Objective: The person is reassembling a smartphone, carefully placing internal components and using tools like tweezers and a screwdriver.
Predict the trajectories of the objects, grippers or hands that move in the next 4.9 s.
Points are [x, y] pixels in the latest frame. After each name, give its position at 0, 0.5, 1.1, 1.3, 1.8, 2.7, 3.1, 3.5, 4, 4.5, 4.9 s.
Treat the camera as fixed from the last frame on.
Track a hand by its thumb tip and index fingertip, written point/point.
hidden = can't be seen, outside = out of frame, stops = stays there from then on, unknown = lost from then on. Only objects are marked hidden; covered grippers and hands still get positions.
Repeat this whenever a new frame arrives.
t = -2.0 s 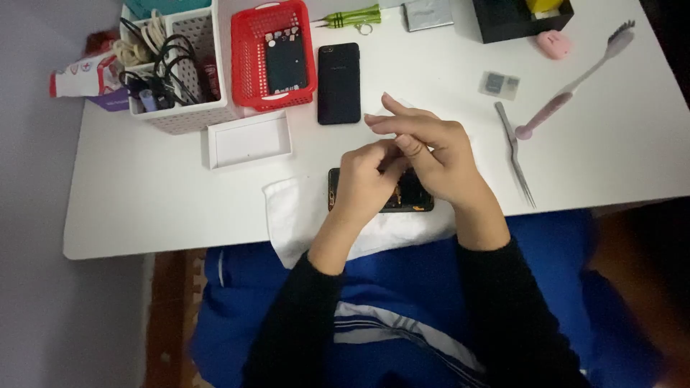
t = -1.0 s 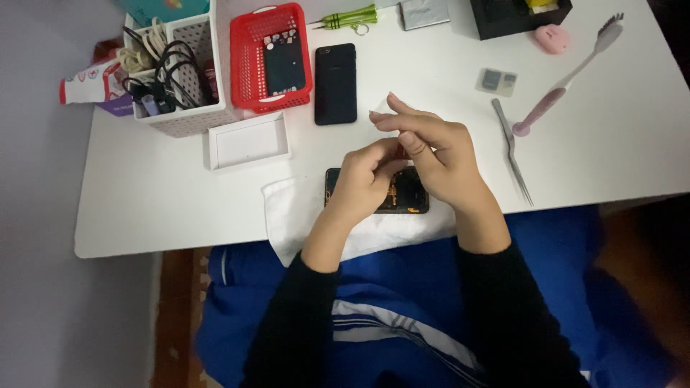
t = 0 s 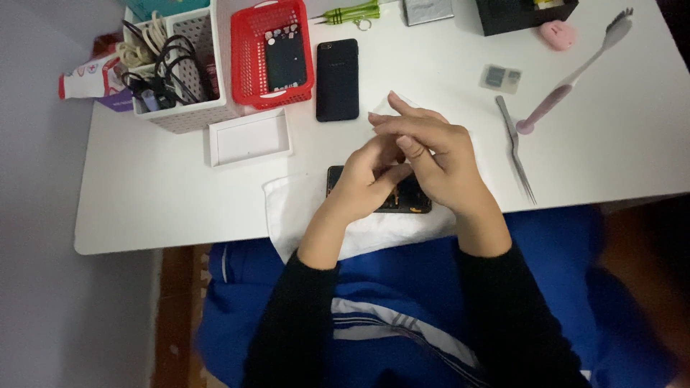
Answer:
orange screwdriver: hidden hidden hidden hidden [436, 138] [436, 136] [434, 137] [431, 138] [440, 134] [449, 132] [461, 128]
left hand: [415, 164]/[414, 144] [420, 169]/[405, 134] [414, 162]/[408, 136] [404, 160]/[411, 150] [402, 154]/[404, 149] [383, 169]/[396, 161] [388, 163]/[398, 162] [385, 169]/[400, 164] [393, 149]/[396, 149] [394, 157]/[394, 157] [383, 154]/[393, 145]
right hand: [398, 135]/[376, 131] [389, 134]/[369, 132] [389, 138]/[369, 135] [401, 131]/[378, 130] [453, 119]/[429, 112] [445, 112]/[421, 106] [441, 112]/[419, 107] [439, 112]/[416, 111] [444, 111]/[422, 108] [453, 103]/[427, 102] [456, 103]/[435, 98]

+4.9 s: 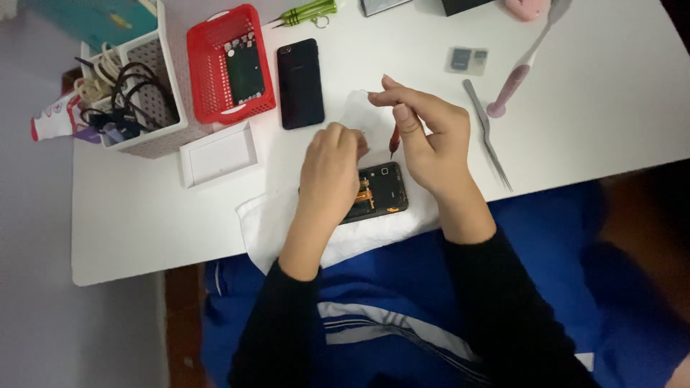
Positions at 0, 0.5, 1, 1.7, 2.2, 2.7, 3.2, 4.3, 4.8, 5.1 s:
opened black smartphone: [357, 196] [357, 196] [357, 196] [357, 196] [357, 196] [357, 196] [347, 175] [351, 194] [358, 189] [356, 187]
orange screwdriver: [396, 136] [403, 134] [403, 135] [419, 134] [428, 133] stops
left hand: [351, 157]/[360, 147] [352, 134]/[358, 124] [365, 142]/[364, 132] [371, 208]/[358, 166] [369, 205]/[360, 161] [369, 198]/[360, 152] [368, 182]/[357, 143] [374, 203]/[365, 152] [381, 212]/[372, 159] [377, 211]/[369, 160]
right hand: [398, 104]/[379, 101] [401, 99]/[381, 95] [411, 92]/[393, 85] [418, 137]/[402, 109] [405, 182]/[398, 161] [405, 180]/[400, 151] [402, 164]/[396, 137] [387, 177]/[398, 129] [395, 177]/[403, 134] [394, 186]/[405, 135]

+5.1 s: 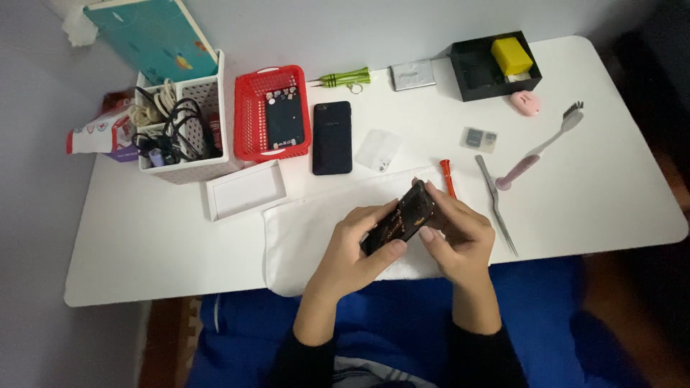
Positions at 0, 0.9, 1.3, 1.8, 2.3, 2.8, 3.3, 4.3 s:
opened black smartphone: [399, 222] [410, 234] [411, 248] [388, 254] [377, 253] [374, 258] [377, 266] [375, 266]
curved metal tweezers: [496, 204] [496, 204] [496, 204] [496, 204] [487, 199] [565, 238] [546, 301] [532, 309]
left hand: [407, 246]/[397, 202] [418, 258]/[415, 219] [428, 273]/[413, 228] [415, 267]/[393, 198] [407, 256]/[376, 188] [411, 266]/[379, 190] [415, 281]/[387, 196] [416, 284]/[388, 196]
right hand: [419, 227]/[432, 184] [430, 227]/[437, 197] [435, 238]/[438, 199] [408, 239]/[404, 211] [484, 221]/[492, 234] [503, 240]/[510, 249] [476, 283]/[489, 270] [453, 285]/[454, 281]

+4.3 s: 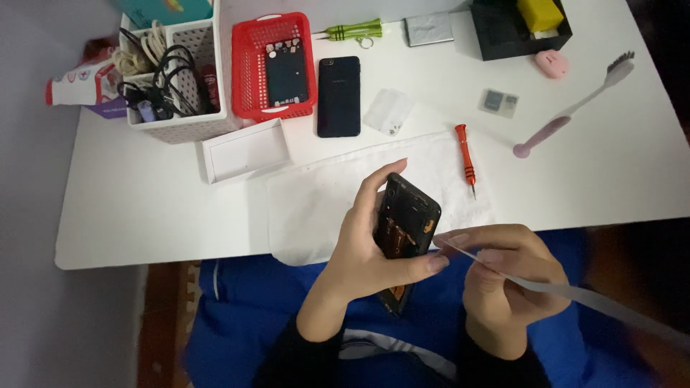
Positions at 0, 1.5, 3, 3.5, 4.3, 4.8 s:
opened black smartphone: [404, 240] [402, 243] [379, 229] [396, 241] [404, 244] [396, 240]
curved metal tweezers: [571, 292] [553, 282] [555, 271] [558, 292] [552, 301] [552, 277]
left hand: [440, 261]/[410, 164] [443, 266]/[408, 171] [423, 244]/[357, 154] [440, 252]/[367, 166] [452, 264]/[387, 169] [446, 248]/[364, 181]
right hand: [485, 264]/[483, 259] [468, 253]/[465, 246] [497, 272]/[502, 257] [515, 276]/[524, 263] [501, 280]/[509, 271] [490, 257]/[495, 252]

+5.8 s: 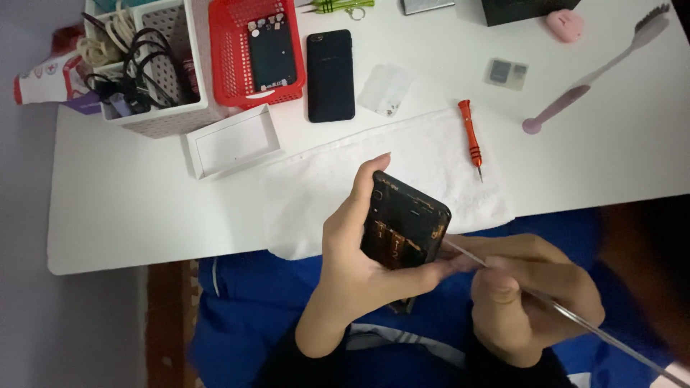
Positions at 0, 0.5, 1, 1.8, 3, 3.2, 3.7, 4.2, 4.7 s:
opened black smartphone: [402, 234] [409, 245] [407, 239] [394, 222] [410, 247] [411, 247] [409, 242] [404, 232] [396, 223]
curved metal tweezers: [566, 313] [559, 340] [565, 327] [560, 303] [551, 330] [551, 332] [544, 340] [564, 313] [562, 276]
left hand: [464, 267]/[394, 159] [463, 280]/[403, 159] [464, 269]/[395, 161] [446, 240]/[382, 146] [449, 283]/[410, 152] [453, 285]/[406, 152] [454, 285]/[401, 153] [455, 257]/[382, 162] [451, 235]/[363, 164]
right hand: [492, 268]/[498, 267] [503, 293]/[508, 289] [505, 283]/[501, 285] [490, 257]/[497, 260] [509, 299]/[495, 288] [508, 302]/[500, 290] [494, 309]/[501, 299] [508, 275]/[511, 281] [493, 245]/[491, 249]

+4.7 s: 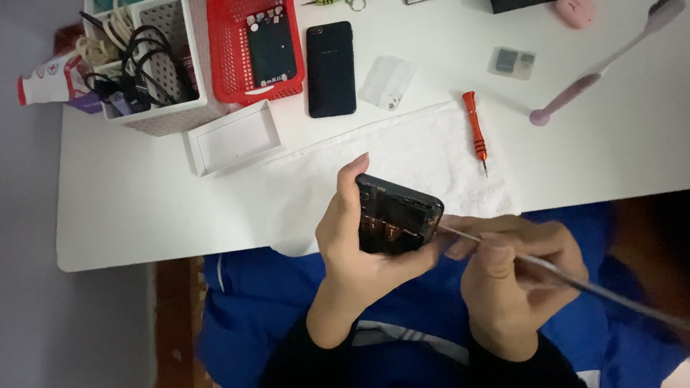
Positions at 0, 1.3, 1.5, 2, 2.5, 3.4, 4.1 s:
opened black smartphone: [395, 221] [286, 185] [336, 213] [376, 218] [375, 219] [381, 216] [398, 223]
curved metal tweezers: [566, 277] [586, 279] [589, 279] [527, 269] [527, 282] [567, 241] [563, 274]
left hand: [451, 233]/[360, 161] [331, 171]/[229, 123] [389, 221]/[291, 132] [424, 236]/[356, 130] [421, 234]/[356, 129] [424, 232]/[365, 128] [443, 244]/[387, 136]
right hand: [493, 244]/[492, 248] [621, 287]/[619, 271] [554, 237]/[552, 246] [484, 232]/[465, 202] [472, 238]/[454, 207] [497, 210]/[506, 209] [497, 238]/[497, 234]

